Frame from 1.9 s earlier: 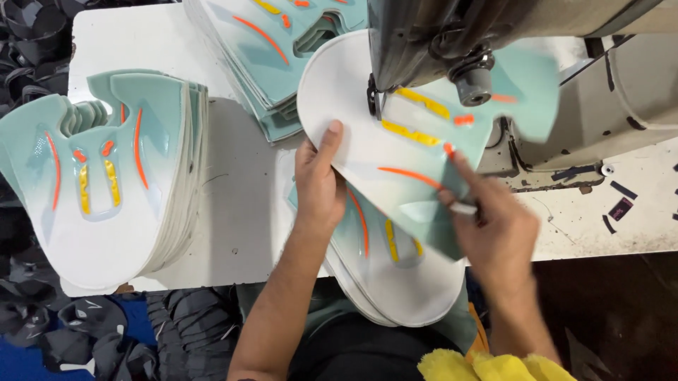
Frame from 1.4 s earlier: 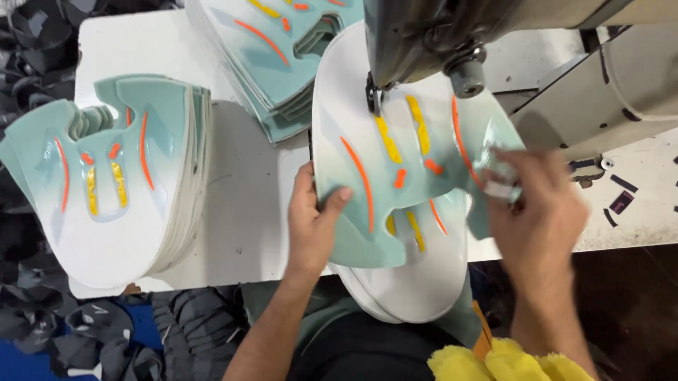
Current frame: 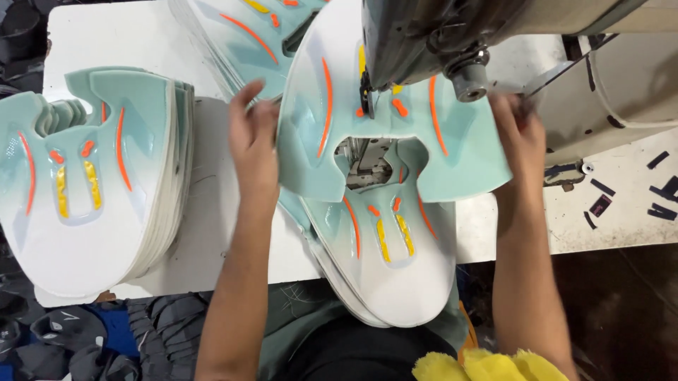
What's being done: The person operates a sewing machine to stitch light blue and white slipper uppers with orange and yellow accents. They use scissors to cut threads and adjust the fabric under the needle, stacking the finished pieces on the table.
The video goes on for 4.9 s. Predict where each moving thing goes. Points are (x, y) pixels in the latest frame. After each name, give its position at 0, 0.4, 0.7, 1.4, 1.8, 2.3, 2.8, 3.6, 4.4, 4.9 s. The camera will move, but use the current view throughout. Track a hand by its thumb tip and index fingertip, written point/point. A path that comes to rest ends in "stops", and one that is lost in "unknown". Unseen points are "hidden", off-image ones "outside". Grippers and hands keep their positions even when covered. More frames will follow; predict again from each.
light blue and white slipper upper: (381, 85) (365, 77) (365, 77) (365, 77) (365, 77) (365, 77) (365, 77) (289, 16) outside outside
light blue and white slipper upper: (393, 237) (394, 232) (388, 234) (395, 223) (388, 203) (390, 163) (386, 139) (386, 139) (389, 123) (388, 99)
red-handled thread scissors: (527, 104) (468, 246) (476, 238) (497, 215) (505, 187) (507, 139) hidden hidden (499, 98) (501, 69)
left hand: (265, 114)/(263, 94) (361, 263)/(316, 220) (369, 273)/(333, 228) (333, 240)/(333, 200) (329, 191)/(331, 169) (327, 150)/(326, 129) (237, 109)/(237, 83) (263, 16)/outside (356, 171)/(346, 147) (352, 131)/(346, 112)
right hand: (496, 108)/(488, 107) (446, 236)/(460, 206) (445, 242)/(459, 216) (457, 232)/(450, 207) (458, 189)/(453, 169) (459, 143)/(453, 141) (579, 64)/(533, 72) (433, 45)/(432, 33) (450, 102)/(451, 84) (453, 79)/(459, 81)

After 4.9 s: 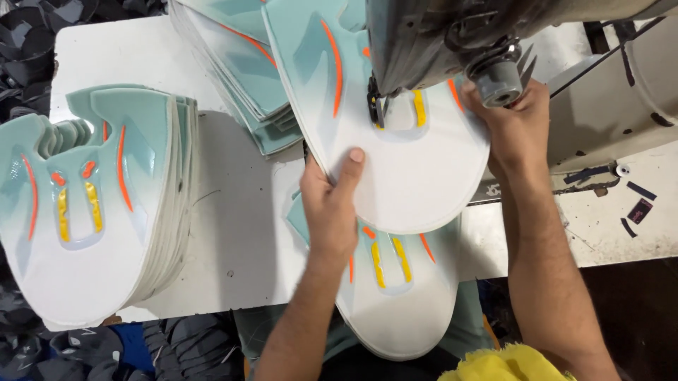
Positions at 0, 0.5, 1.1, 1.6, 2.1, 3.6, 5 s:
light blue and white slipper upper: (396, 111) (410, 114) (419, 117) (417, 130) (404, 161) (391, 81) (391, 81)
light blue and white slipper upper: (390, 262) (390, 262) (390, 262) (390, 262) (390, 262) (404, 270) (440, 314)
red-handled thread scissors: (523, 76) (507, 184) (519, 197) (454, 242) (520, 165) (483, 268) (494, 211)
left hand: (357, 151)/(350, 128) (321, 187)/(334, 155) (351, 160)/(342, 131) (395, 213)/(381, 184) (317, 195)/(303, 163) (346, 286)/(301, 243) (392, 285)/(381, 276)
right hand: (468, 88)/(475, 89) (461, 165)/(468, 144) (487, 187)/(486, 150) (439, 226)/(442, 186) (488, 168)/(499, 148) (460, 263)/(474, 241) (431, 212)/(441, 201)

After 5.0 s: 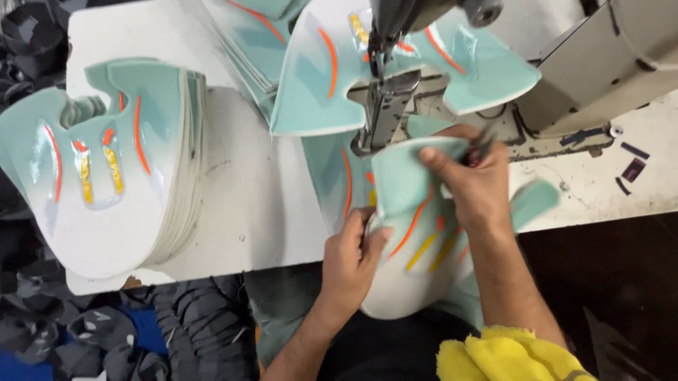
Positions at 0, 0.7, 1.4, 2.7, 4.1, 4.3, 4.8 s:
light blue and white slipper upper: (381, 42) (381, 42) (381, 42) (322, 20) outside outside outside
light blue and white slipper upper: (432, 249) (416, 235) (398, 165) (391, 101) stops
red-handled thread scissors: (479, 150) (503, 151) (526, 151) hidden hidden hidden hidden
stack of slipper uppers: (249, 42) (249, 42) (249, 42) (249, 42) outside outside outside
left hand: (388, 231)/(377, 224) (356, 201)/(353, 211) (332, 170)/(334, 153) (272, 10)/outside (239, 9)/(195, 41) (239, 13)/(201, 47) (225, 14)/(228, 30)
right hand: (420, 156)/(429, 146) (446, 154)/(451, 138) (478, 154)/(470, 146) (487, 18)/(491, 15) (436, 33)/(436, 13) outside (368, 15)/outside

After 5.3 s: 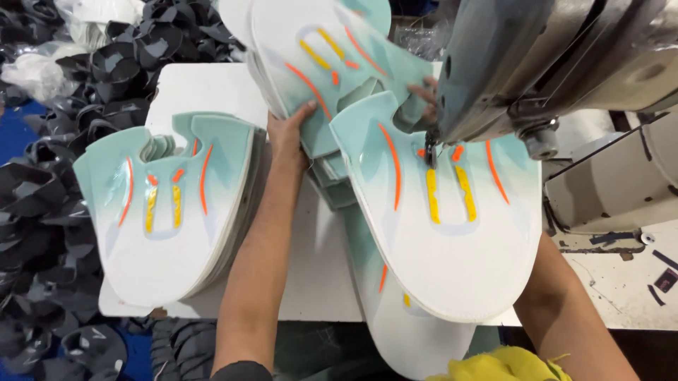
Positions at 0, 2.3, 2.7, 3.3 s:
right hand: (424, 114)/(404, 94) (465, 130)/(463, 123) (479, 118)/(475, 113) (532, 169)/(523, 167)

